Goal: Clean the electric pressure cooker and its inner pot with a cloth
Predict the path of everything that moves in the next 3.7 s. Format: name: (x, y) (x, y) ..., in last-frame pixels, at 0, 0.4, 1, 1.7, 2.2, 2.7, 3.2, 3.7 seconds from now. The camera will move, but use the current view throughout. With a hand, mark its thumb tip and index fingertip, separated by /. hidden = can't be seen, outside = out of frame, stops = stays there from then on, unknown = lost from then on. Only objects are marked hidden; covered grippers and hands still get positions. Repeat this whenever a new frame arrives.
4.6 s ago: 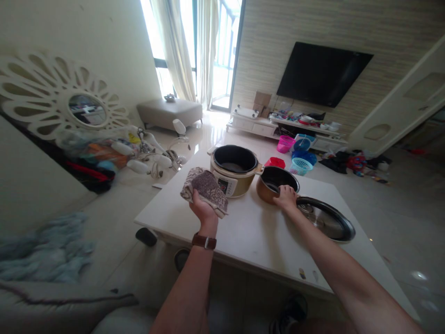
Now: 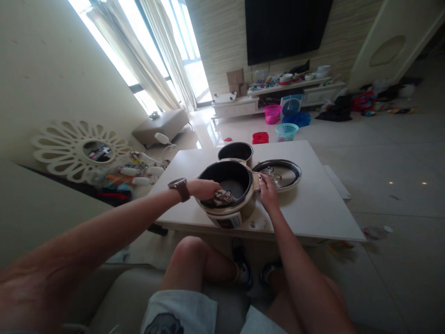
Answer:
brown patterned cloth: (223, 197) (220, 169) (209, 180) (231, 189) (236, 194) (235, 195) (235, 195) (228, 172)
left hand: (213, 198)/(222, 201) (215, 169)/(220, 171) (206, 192)/(215, 192) (217, 194)/(228, 191) (232, 201)/(234, 201) unknown

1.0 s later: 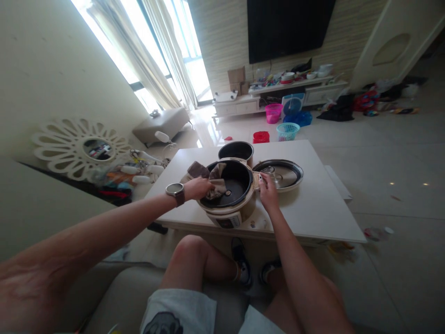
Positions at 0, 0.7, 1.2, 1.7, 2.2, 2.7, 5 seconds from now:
brown patterned cloth: (209, 179) (231, 188) (235, 194) (235, 194) (234, 194) (227, 172) (217, 187)
left hand: (205, 191)/(214, 191) (217, 194)/(228, 190) (232, 200)/(234, 200) unknown
right hand: (260, 179)/(257, 173) (259, 179)/(257, 173) (259, 179)/(258, 173) (259, 178)/(259, 173) (260, 178)/(259, 174) (259, 177)/(258, 174) (248, 168)/(253, 153)

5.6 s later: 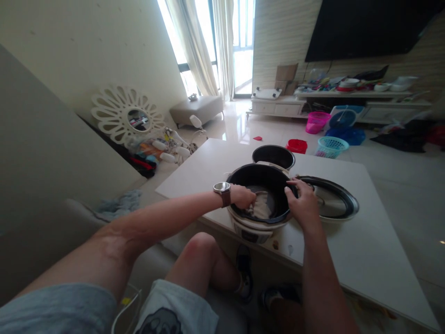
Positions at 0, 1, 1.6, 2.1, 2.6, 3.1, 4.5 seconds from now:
electric pressure cooker body: (260, 201) (257, 202) (244, 197) (242, 197) stops
brown patterned cloth: (259, 204) (250, 179) (254, 207) (276, 186) (246, 191) hidden (259, 193)
left hand: (246, 206)/(256, 210) (229, 176)/(230, 172) (227, 180)/(231, 175) stops
right hand: (287, 186)/(285, 183) (251, 185)/(250, 180) (257, 215)/(253, 217) (281, 199)/(279, 206) (241, 193)/(243, 193) unknown

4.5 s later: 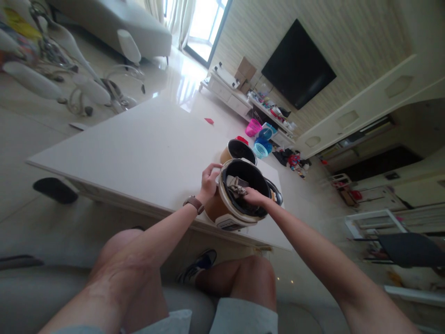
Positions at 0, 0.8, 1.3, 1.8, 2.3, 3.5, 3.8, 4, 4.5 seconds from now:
brown patterned cloth: (237, 187) (250, 206) (240, 171) (262, 193) (241, 177) (244, 169) (243, 203) (246, 193) (253, 206)
right hand: (242, 198)/(238, 196) (259, 212)/(254, 214) (242, 190)/(236, 194) (254, 201)/(254, 204) (238, 172)/(239, 166) (247, 187)/(246, 192) (249, 207)/(246, 205) (238, 194)/(234, 190) (272, 212)/(256, 216)

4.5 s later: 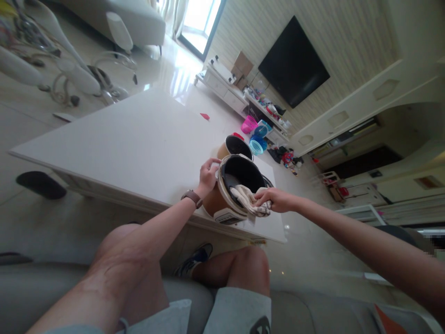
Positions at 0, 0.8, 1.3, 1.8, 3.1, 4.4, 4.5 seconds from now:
copper-colored inner pot: (236, 148) (236, 148) (236, 148) (236, 148) (236, 148) (267, 135) (270, 134)
electric pressure cooker body: (235, 188) (237, 188) (239, 189) (239, 189) (199, 164) (205, 163) (204, 163)
brown patterned cloth: (250, 199) (307, 200) (287, 223) (265, 228) (267, 219) stops
left hand: (217, 167)/(221, 164) (217, 167)/(221, 164) (218, 167)/(221, 164) (217, 167)/(220, 165) (163, 132)/(167, 132) (165, 133)/(172, 134) (165, 133)/(173, 133)
right hand: (268, 205)/(253, 209) (313, 207)/(313, 201) (295, 224)/(296, 223) (270, 203)/(269, 200) (233, 196)/(233, 195) unknown

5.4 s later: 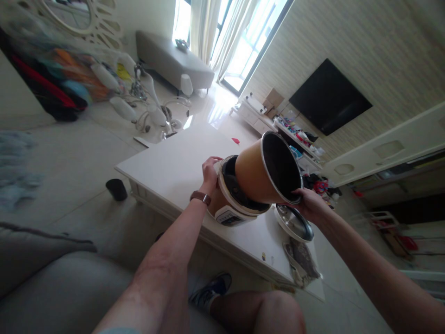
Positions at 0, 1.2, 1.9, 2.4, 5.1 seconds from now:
copper-colored inner pot: (268, 170) (253, 181) (248, 183) stops
right hand: (290, 193)/(290, 186) (274, 193)/(276, 190) (269, 195)/(268, 193) (319, 213)/(323, 212) unknown

